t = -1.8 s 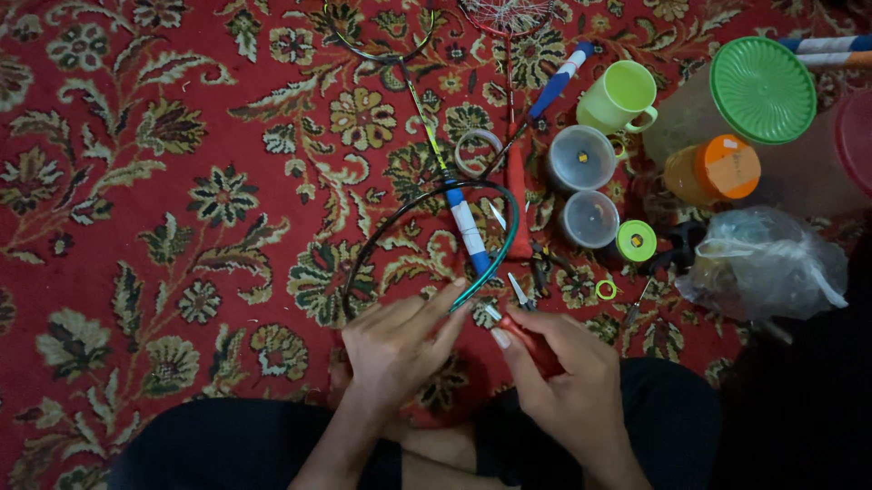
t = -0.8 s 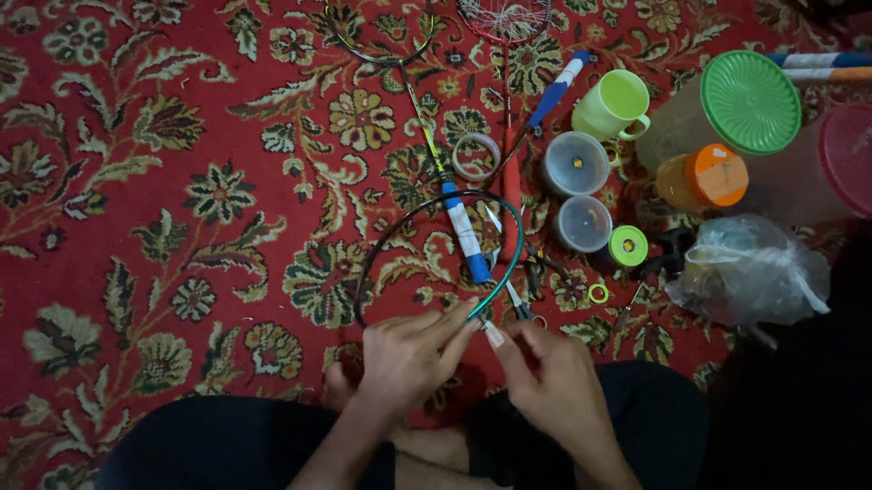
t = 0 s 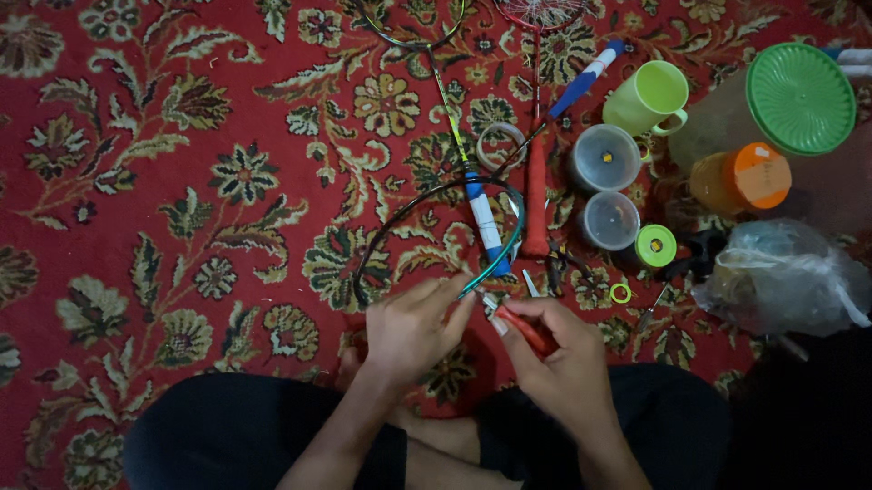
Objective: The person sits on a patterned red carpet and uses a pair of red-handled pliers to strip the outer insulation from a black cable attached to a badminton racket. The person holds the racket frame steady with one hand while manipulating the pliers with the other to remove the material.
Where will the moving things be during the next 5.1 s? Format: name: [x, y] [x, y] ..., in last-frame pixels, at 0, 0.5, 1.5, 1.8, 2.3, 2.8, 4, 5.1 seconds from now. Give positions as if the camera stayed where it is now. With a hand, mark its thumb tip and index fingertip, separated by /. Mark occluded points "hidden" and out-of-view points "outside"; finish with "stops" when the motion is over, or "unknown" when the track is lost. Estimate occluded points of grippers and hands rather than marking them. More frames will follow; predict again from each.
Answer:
black and teal badminton racket with blue-white grip: [488, 180] [492, 181] [501, 181] [501, 181] [503, 185] [504, 189] [499, 186] [498, 185]
left hand: [471, 293]/[468, 275] [476, 300]/[476, 282] [484, 293]/[481, 270] [486, 293]/[482, 273] [487, 301]/[486, 278] [481, 300]/[478, 278] [484, 302]/[477, 286] [484, 297]/[483, 272]
right hand: [499, 327]/[505, 306] [502, 334]/[508, 312] [514, 322]/[515, 301] [510, 324]/[517, 303] [509, 322]/[504, 304] [499, 322]/[500, 301] [502, 318]/[512, 308] [512, 308]/[494, 291]

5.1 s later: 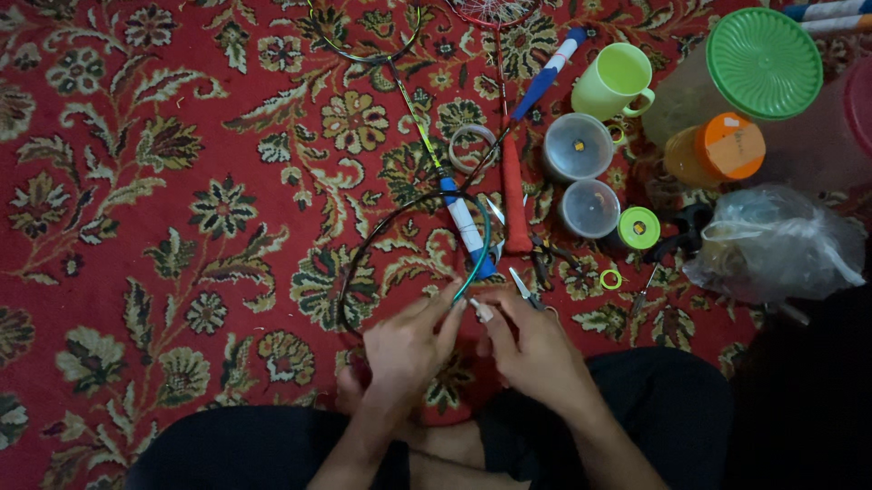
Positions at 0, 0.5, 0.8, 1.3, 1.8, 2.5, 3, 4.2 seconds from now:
red-handled pliers: [495, 323] [481, 315] [493, 303] [481, 306] [480, 304] [481, 306] [477, 310] [474, 311]
left hand: [461, 305]/[457, 280] [453, 305]/[448, 277] [449, 293]/[441, 273] [444, 292]/[443, 275] [445, 291]/[442, 276] [448, 295]/[445, 279] stops
right hand: [488, 313]/[470, 298] [473, 321]/[475, 296] [480, 310]/[485, 291] [466, 305]/[470, 293] [466, 305]/[470, 291] [468, 309]/[472, 292] [466, 306]/[477, 306] [461, 306]/[465, 298]

